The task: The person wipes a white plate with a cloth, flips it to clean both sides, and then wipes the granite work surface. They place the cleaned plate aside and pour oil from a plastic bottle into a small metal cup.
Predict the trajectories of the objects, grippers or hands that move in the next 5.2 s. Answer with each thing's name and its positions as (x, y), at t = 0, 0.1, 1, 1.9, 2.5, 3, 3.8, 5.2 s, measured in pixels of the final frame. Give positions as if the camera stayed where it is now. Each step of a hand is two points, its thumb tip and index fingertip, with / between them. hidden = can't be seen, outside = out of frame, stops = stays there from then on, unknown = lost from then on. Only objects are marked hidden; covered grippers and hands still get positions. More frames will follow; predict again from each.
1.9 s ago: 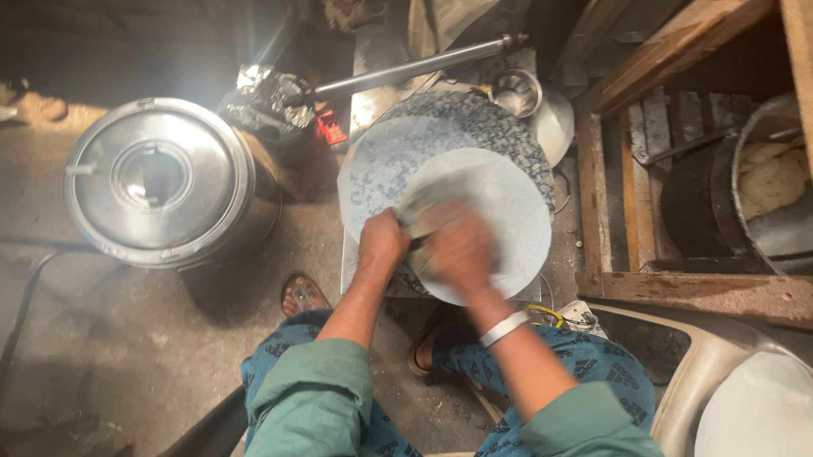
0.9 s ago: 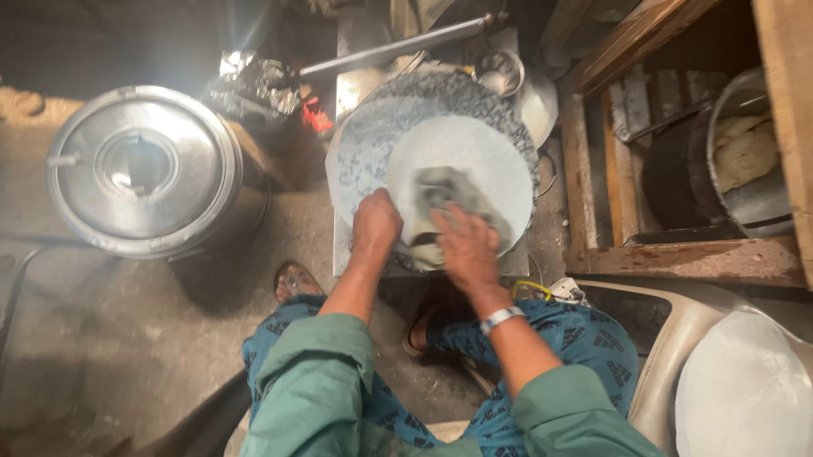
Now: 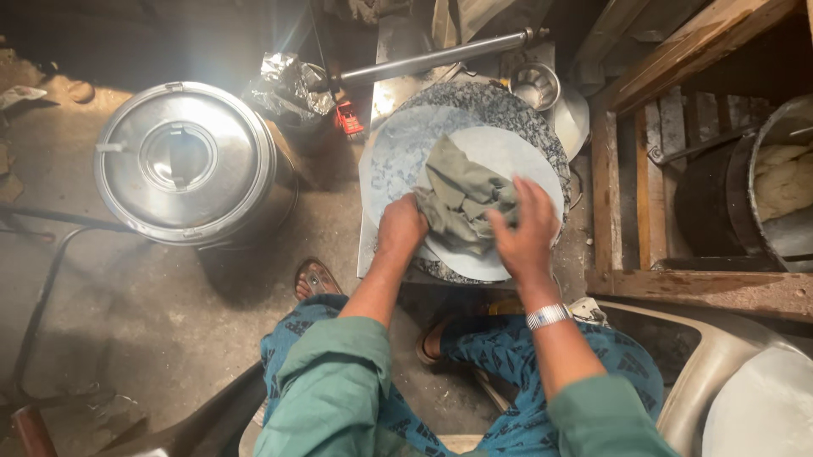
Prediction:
grey-green cloth: (462, 197) (450, 187) (479, 129) (575, 202) (575, 244) (461, 322) (461, 334) (422, 195)
thin round white plate: (489, 203) (492, 202) (489, 206) (491, 206) (491, 206) (598, 211) outside hidden
thin round white plate: (409, 159) (409, 159) (409, 159) (409, 159) (409, 159) (409, 159) (409, 159) (442, 170)
left hand: (417, 209)/(415, 205) (417, 209)/(416, 205) (415, 212)/(412, 210) (419, 207)/(414, 206) (418, 207)/(414, 203) (470, 229)/(488, 214) (729, 423)/(715, 406) (384, 198)/(377, 203)
right hand: (489, 216)/(505, 191) (457, 217)/(465, 180) (481, 158)/(476, 132) (574, 213)/(572, 195) (577, 264)/(563, 246) (489, 334)/(480, 325) (464, 328)/(460, 313) (429, 211)/(420, 195)

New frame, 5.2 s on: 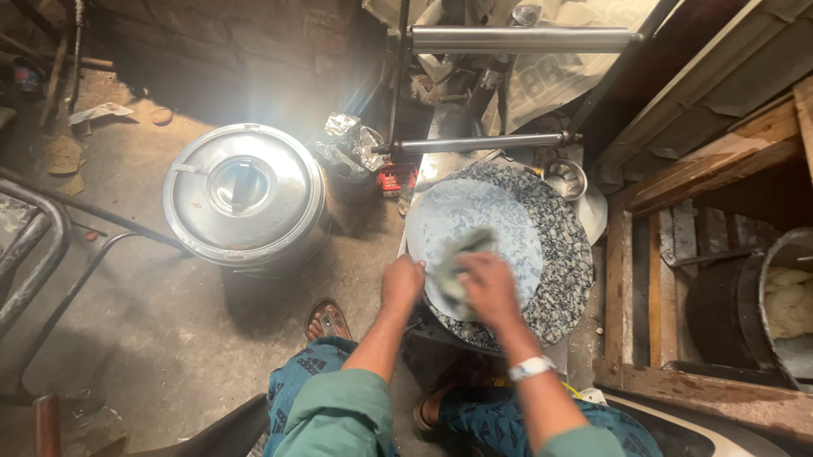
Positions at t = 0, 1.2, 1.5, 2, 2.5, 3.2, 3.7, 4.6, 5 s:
grey-green cloth: (460, 264) (432, 228) (527, 199) (498, 219) (456, 262) (628, 334) (648, 331) (457, 229) (550, 225)
thin round white plate: (476, 244) (495, 267) (490, 269) (493, 270) (494, 269) (524, 253) (498, 253) (505, 261) (493, 263)
left hand: (422, 260)/(413, 264) (433, 272)/(429, 273) (434, 271)/(428, 274) (436, 271)/(429, 274) (432, 269)/(429, 269) (484, 264)/(479, 260) (447, 284)/(465, 264) (440, 270)/(438, 273) (444, 273)/(436, 276)
right hand: (465, 280)/(458, 263) (442, 257)/(427, 238) (525, 211)/(522, 198) (497, 225)/(491, 220) (450, 301)/(450, 284) (647, 341)/(654, 327) (666, 338)/(674, 325) (451, 262)/(440, 243) (559, 215)/(549, 212)

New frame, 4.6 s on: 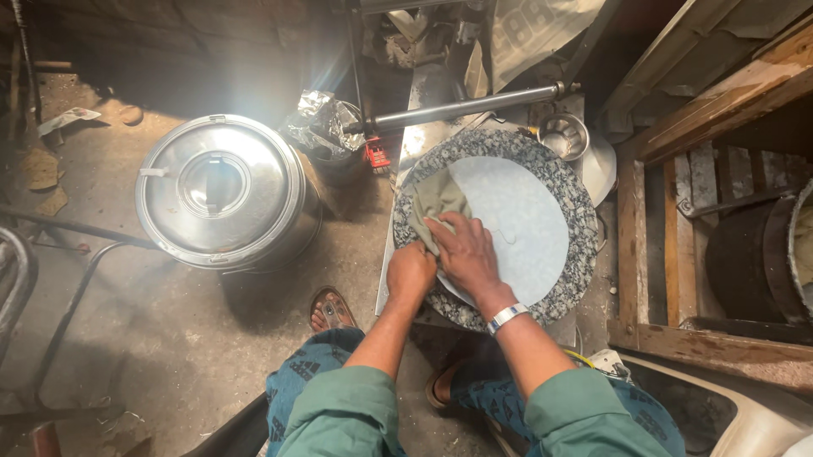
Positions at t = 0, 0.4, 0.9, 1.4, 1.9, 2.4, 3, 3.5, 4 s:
grey-green cloth: (438, 207) (545, 189) (530, 138) (466, 243) (479, 249) (605, 238) (752, 455) outside outside
thin round white plate: (500, 232) (489, 236) (491, 241) (497, 237) (497, 233) (497, 235) (505, 203) (550, 279) (674, 428)
left hand: (430, 249)/(429, 252) (435, 252)/(428, 255) (433, 250)/(426, 254) (432, 251)/(425, 254) (437, 248)/(429, 250) (439, 247)/(431, 249) (429, 264)/(421, 262) (474, 355)/(472, 353) outside
right hand: (438, 242)/(424, 223) (556, 177)/(545, 173) (520, 163)/(517, 150) (465, 279)/(460, 258) (478, 281)/(469, 265) (580, 262)/(583, 238) outside outside outside

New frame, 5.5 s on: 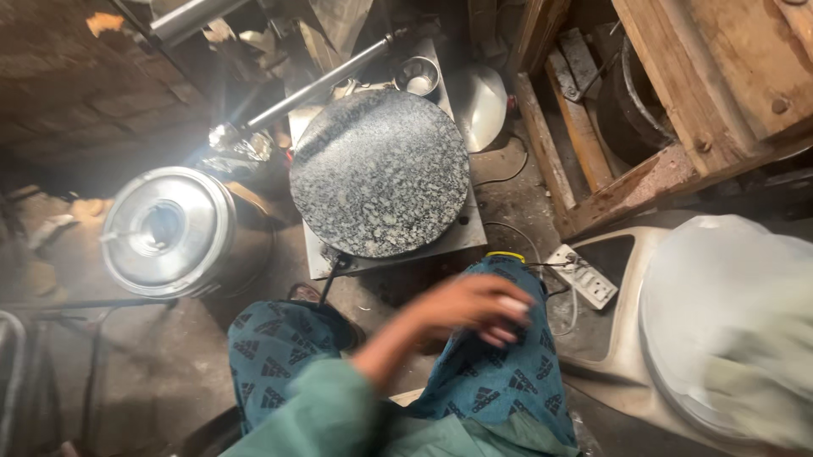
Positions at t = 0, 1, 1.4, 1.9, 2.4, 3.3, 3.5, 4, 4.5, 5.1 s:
grey-green cloth: (766, 368) (403, 188) (337, 171) (332, 140) (395, 117) (335, 205) (323, 181) (417, 120) (447, 207) (435, 271)
left hand: (511, 308)/(525, 304) (329, 236)/(310, 223) (327, 233)/(311, 220) (330, 233)/(311, 221) (330, 232)/(310, 219) (298, 202)/(313, 214) (299, 205)/(312, 218) (325, 223)/(308, 208) (328, 226)/(303, 201) (316, 212)/(298, 192)
right hand: outside (379, 197)/(388, 159) (318, 176)/(307, 154) (293, 149)/(301, 110) (362, 122)/(371, 102) (307, 223)/(297, 194) (297, 192)/(285, 172) (389, 112)/(403, 87) (415, 201)/(440, 170) (446, 238)/(442, 225)

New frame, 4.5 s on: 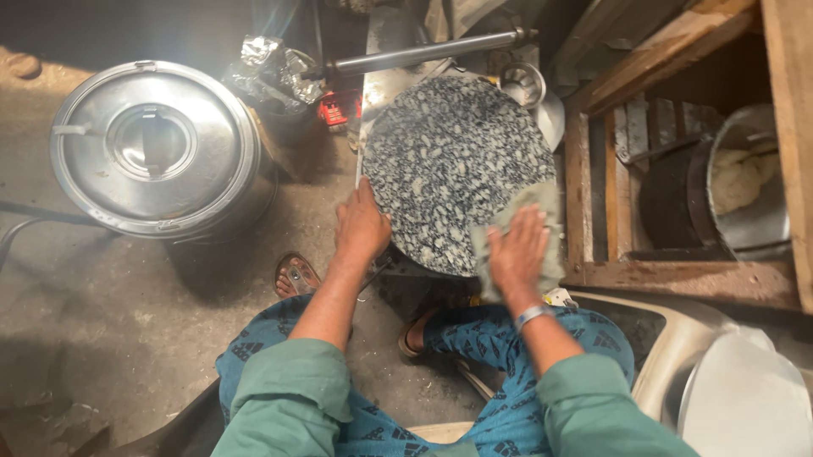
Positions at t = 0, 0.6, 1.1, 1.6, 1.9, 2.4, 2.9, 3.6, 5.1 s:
grey-green cloth: (521, 241) (495, 306) (460, 322) (425, 338) (355, 222) (352, 231) (355, 112) (423, 132) (439, 182)
left hand: (386, 218)/(363, 179) (384, 201)/(371, 170) (374, 190)/(357, 157) (364, 187)/(347, 156) (329, 183)/(304, 156) (311, 173)/(282, 147) (307, 160)/(288, 139) (343, 167)/(339, 154) (372, 155)/(388, 116)
right hand: (490, 225)/(524, 201) (519, 277)/(519, 263) (518, 262)/(527, 248) (439, 322)/(424, 316) (379, 264)/(357, 230) (357, 278)/(363, 249) (363, 161)/(351, 149) (448, 161)/(436, 157) (462, 208)/(448, 196)

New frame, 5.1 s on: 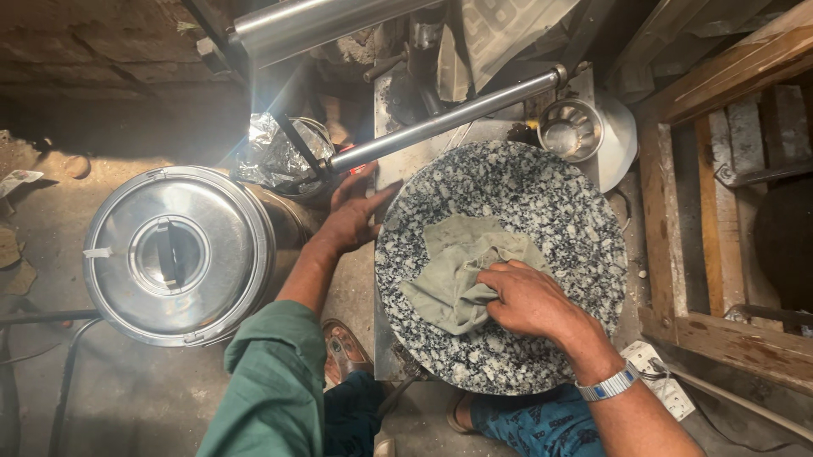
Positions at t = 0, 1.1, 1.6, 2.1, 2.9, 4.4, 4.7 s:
grey-green cloth: (467, 270) (468, 270) (475, 281) (493, 311) (507, 298) hidden (519, 122)
long steel spatula: hidden (352, 207) (260, 320) (218, 338) (184, 285) (161, 281) (161, 281)
left hand: (391, 230)/(404, 185) (335, 210)/(334, 207) (180, 394)/(182, 387) (198, 401)/(195, 396) (202, 342)/(183, 343) (374, 288)/(357, 259) (383, 289)/(363, 258)
right hand: (497, 306)/(481, 286) (493, 303)/(478, 286) (506, 319)/(490, 294) (546, 343)/(529, 316) (558, 309)/(538, 286) (454, 108)/(477, 102) (443, 134)/(462, 125)

